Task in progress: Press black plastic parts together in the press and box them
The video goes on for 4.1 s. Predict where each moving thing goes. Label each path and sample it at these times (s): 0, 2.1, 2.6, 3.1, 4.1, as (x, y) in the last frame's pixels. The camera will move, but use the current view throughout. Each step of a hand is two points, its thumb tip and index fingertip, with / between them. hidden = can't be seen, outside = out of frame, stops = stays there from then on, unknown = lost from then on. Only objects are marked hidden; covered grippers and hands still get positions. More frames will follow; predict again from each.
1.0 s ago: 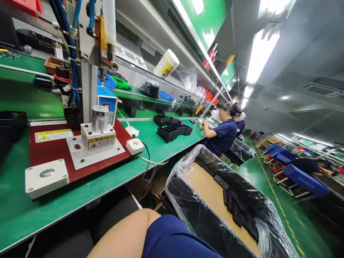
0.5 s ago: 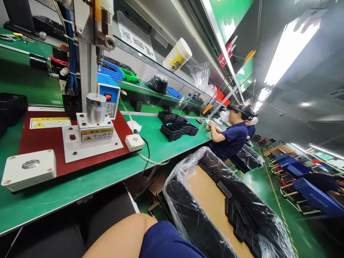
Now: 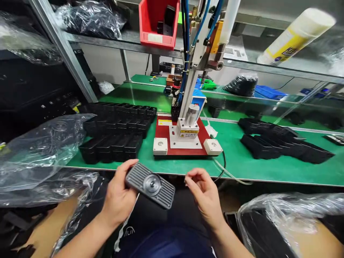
black ribbed plastic lid: (151, 185) hidden (195, 158) (192, 160) (199, 120)
left hand: (138, 175)/(138, 161) (173, 184)/(172, 197) (175, 160)/(176, 149) (186, 163)/(185, 145) (182, 115)/(181, 114)

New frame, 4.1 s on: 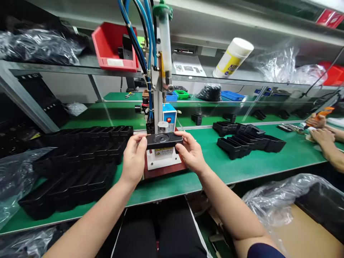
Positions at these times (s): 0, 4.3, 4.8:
black ribbed plastic lid: (163, 140) (163, 123) (163, 123)
left hand: (144, 138)/(147, 135) outside (115, 215)/(119, 200)
right hand: (178, 144)/(176, 133) (125, 221)/(124, 206) (161, 153)/(156, 151)

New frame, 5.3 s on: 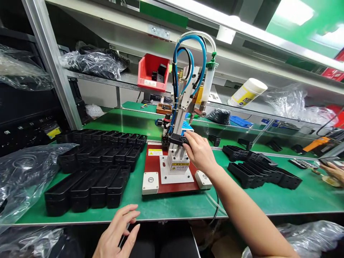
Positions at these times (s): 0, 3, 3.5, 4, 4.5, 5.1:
black ribbed plastic lid: (180, 140) hidden hidden (186, 143) stops
black hollow plastic housing: hidden hidden outside (311, 249) (206, 231) (184, 208)

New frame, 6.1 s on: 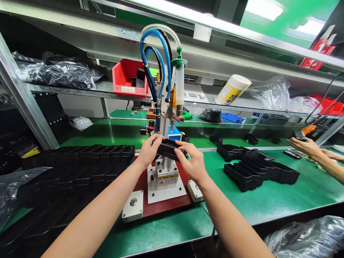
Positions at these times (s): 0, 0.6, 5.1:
right hand: (177, 150)/(175, 152) (177, 148)/(175, 155) (171, 215)/(170, 218)

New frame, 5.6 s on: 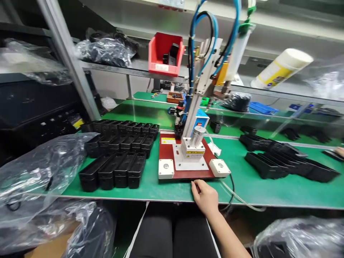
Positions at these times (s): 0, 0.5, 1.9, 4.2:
black ribbed plastic lid: hidden (72, 242) (197, 131) (195, 131)
right hand: (194, 183)/(194, 186) (184, 207)/(183, 194) (208, 136)/(207, 127) (246, 183)/(245, 179)

